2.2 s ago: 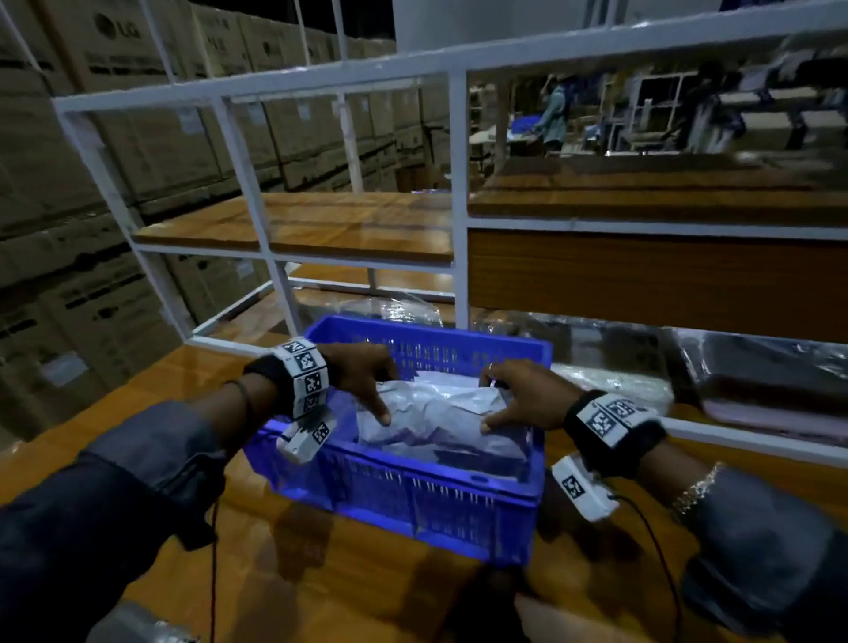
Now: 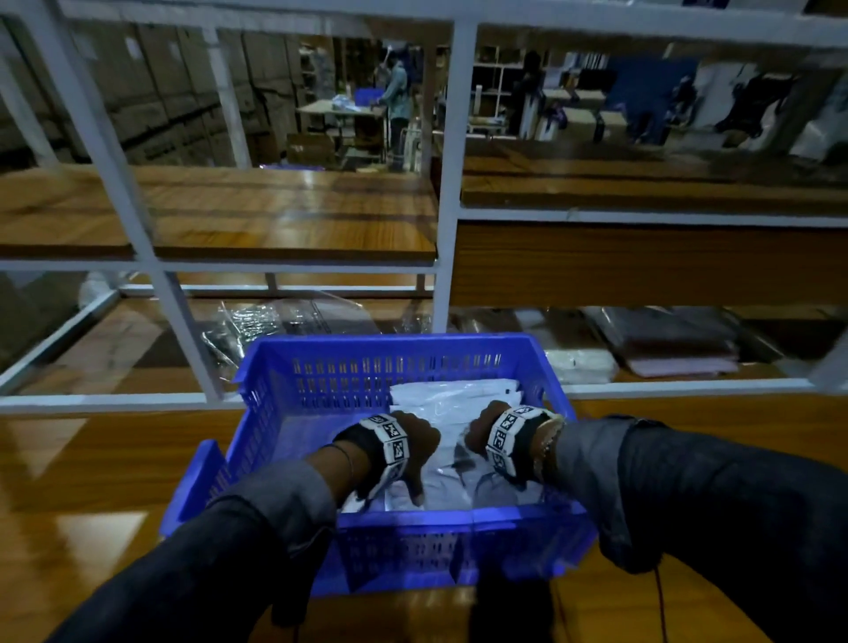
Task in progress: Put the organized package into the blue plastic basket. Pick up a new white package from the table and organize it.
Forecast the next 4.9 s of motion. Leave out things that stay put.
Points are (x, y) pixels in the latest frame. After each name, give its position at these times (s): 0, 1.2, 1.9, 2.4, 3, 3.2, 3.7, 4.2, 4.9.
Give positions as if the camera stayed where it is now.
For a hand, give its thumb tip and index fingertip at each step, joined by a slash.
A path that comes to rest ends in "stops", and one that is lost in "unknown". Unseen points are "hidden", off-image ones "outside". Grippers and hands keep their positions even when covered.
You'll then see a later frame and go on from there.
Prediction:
white plastic package: (449, 480) (491, 482) stops
left hand: (424, 504)/(407, 456) outside outside outside outside outside outside outside outside/(815, 560)
right hand: (496, 459)/(476, 440) outside outside outside outside outside outside outside outside/(828, 546)

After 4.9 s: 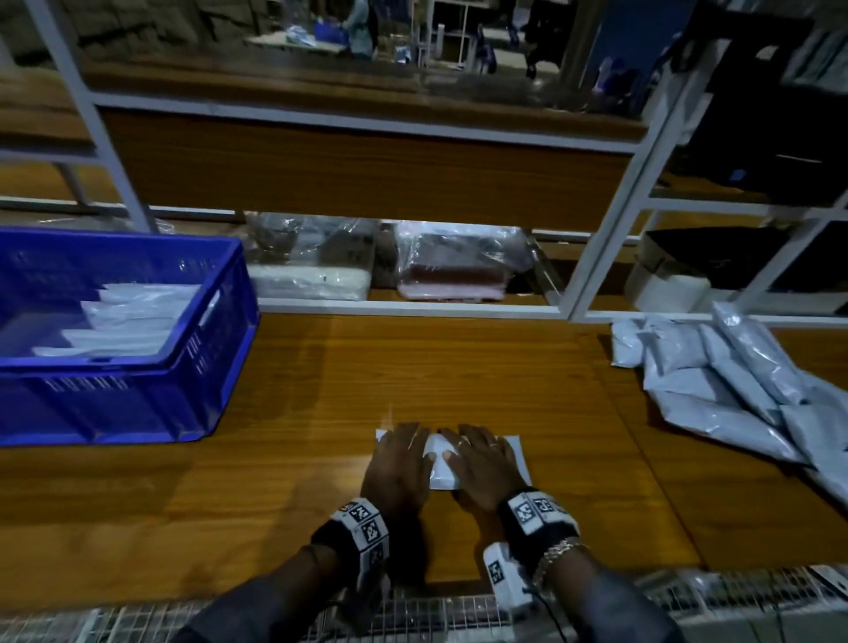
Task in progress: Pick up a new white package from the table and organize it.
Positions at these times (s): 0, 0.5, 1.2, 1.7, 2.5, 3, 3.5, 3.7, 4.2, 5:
left hand: (431, 455)/(424, 436) (432, 454)/(426, 442) (431, 446)/(411, 429) (443, 454)/(440, 440) (426, 441)/(408, 411) (441, 462)/(432, 439) (429, 448)/(411, 416) (428, 444)/(411, 416) (440, 499)/(422, 430) (409, 433)/(395, 401)
right hand: (446, 451)/(443, 426) (446, 455)/(445, 427) (470, 450)/(488, 418) (457, 459)/(448, 425) (465, 448)/(470, 419) (444, 457)/(439, 427) (468, 448)/(474, 421) (467, 448)/(472, 420) (461, 490)/(456, 433) (484, 428)/(480, 400)

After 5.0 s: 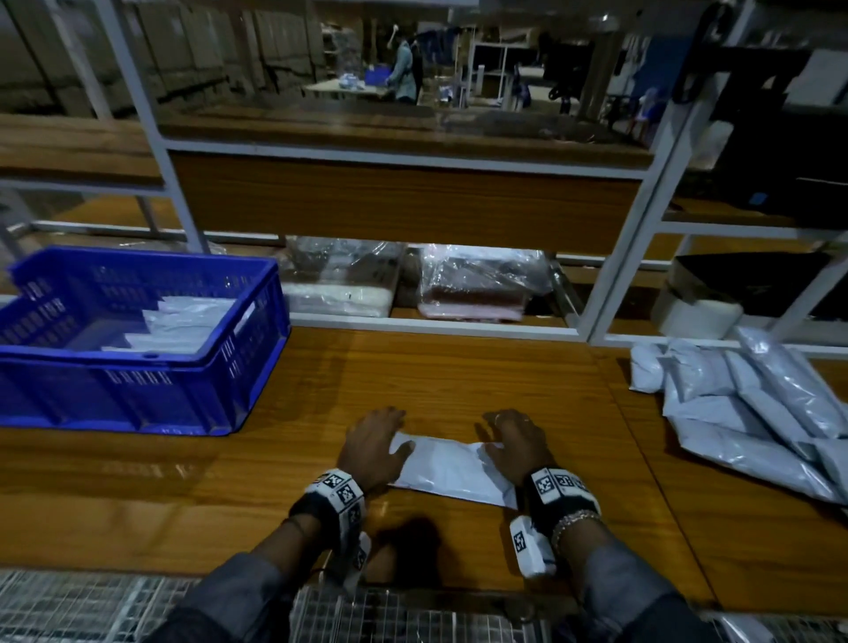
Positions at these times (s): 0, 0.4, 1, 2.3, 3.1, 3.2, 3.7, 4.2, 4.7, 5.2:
white plastic package: (449, 469) (432, 464) (432, 466) (439, 471) (438, 467) (438, 468) (438, 468) (440, 470) (443, 474) (437, 484)
left hand: (412, 441)/(402, 411) (421, 441)/(415, 435) (420, 446)/(412, 447) (428, 462)/(427, 455) (432, 443)/(424, 450) (432, 448)/(427, 460) (436, 459)/(428, 438) (437, 472)/(426, 465) (435, 488)/(435, 447) (434, 512)/(429, 457)
right hand: (486, 442)/(484, 415) (437, 453)/(436, 427) (436, 458)/(445, 427) (441, 458)/(446, 434) (442, 459)/(449, 434) (441, 462)/(446, 435) (439, 464)/(448, 439) (455, 467)/(466, 438) (445, 487)/(454, 445) (450, 517)/(446, 454)

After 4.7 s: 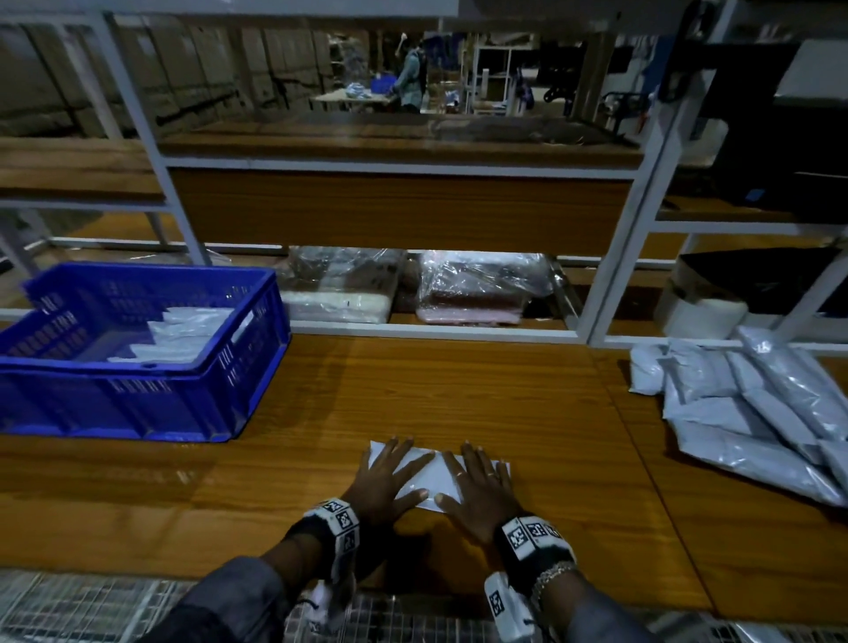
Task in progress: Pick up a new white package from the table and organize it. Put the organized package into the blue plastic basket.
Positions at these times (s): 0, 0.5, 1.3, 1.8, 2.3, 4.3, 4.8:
white plastic package: (436, 479) (430, 488) (263, 441) (97, 379) (101, 291) (173, 384) (178, 378)
left hand: (427, 493)/(429, 452) (426, 516)/(422, 462) (233, 447)/(232, 428) (31, 381)/(58, 354) (42, 286)/(50, 279) (128, 388)/(137, 378) (142, 389)/(162, 365)
right hand: (437, 491)/(448, 449) (443, 522)/(440, 459) (313, 443)/(325, 424) (179, 376)/(190, 362) (157, 291)/(162, 285) (191, 378)/(202, 377) (189, 389)/(217, 359)

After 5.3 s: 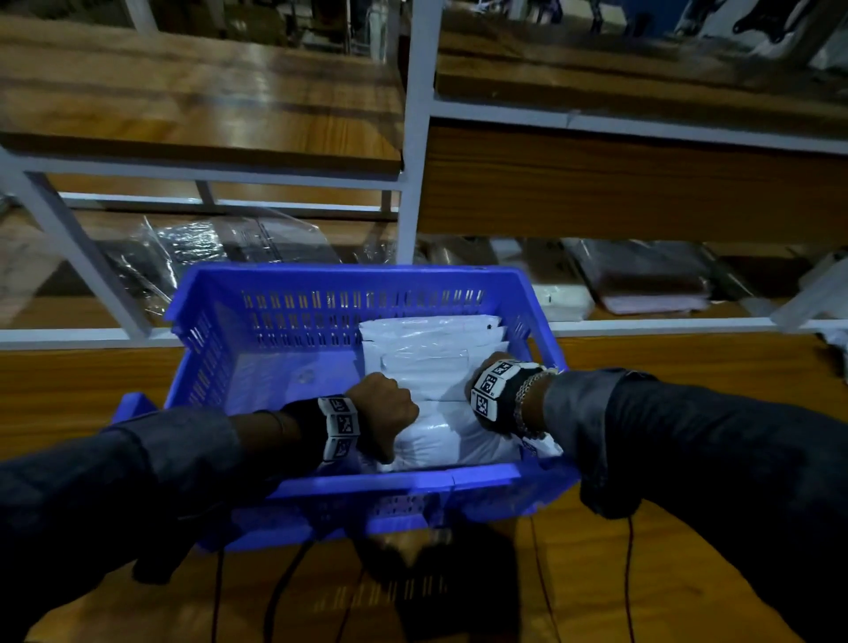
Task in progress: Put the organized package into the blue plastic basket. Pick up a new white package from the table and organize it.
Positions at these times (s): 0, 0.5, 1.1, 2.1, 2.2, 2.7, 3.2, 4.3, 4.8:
white plastic package: (444, 431) (445, 423) (461, 426) stops
white plastic package: hidden hidden hidden outside outside outside outside outside (845, 554)
left hand: (383, 454)/(388, 419) (412, 462)/(394, 396) (570, 369)/(520, 360) outside outside outside outside (845, 499)/(814, 456) outside/(773, 507)
right hand: (480, 416)/(485, 394) (492, 400)/(483, 368) (590, 414)/(588, 388) outside outside outside outside outside outside/(814, 506)

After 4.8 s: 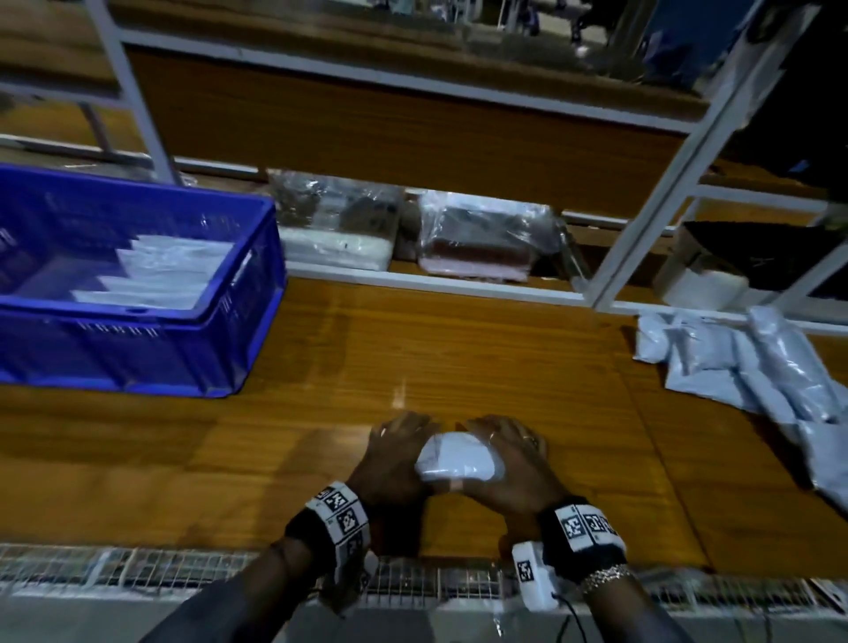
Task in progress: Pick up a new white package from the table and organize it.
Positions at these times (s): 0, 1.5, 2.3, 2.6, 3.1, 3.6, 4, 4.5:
white plastic package: (457, 457) (480, 462) (476, 457) (476, 457) (476, 460) (474, 452) (467, 451) (467, 444)
left hand: (450, 483)/(441, 424) (458, 433)/(446, 423) (456, 440)/(447, 409) (454, 457)/(448, 417) (477, 481)/(465, 445) (471, 455)/(457, 412) (439, 460)/(445, 420) (428, 429)/(396, 388)
right hand: (454, 482)/(465, 422) (499, 435)/(517, 412) (487, 433)/(494, 411) (492, 436)/(507, 409) (490, 460)/(481, 418) (481, 450)/(480, 414) (508, 468)/(487, 420) (504, 423)/(509, 415)

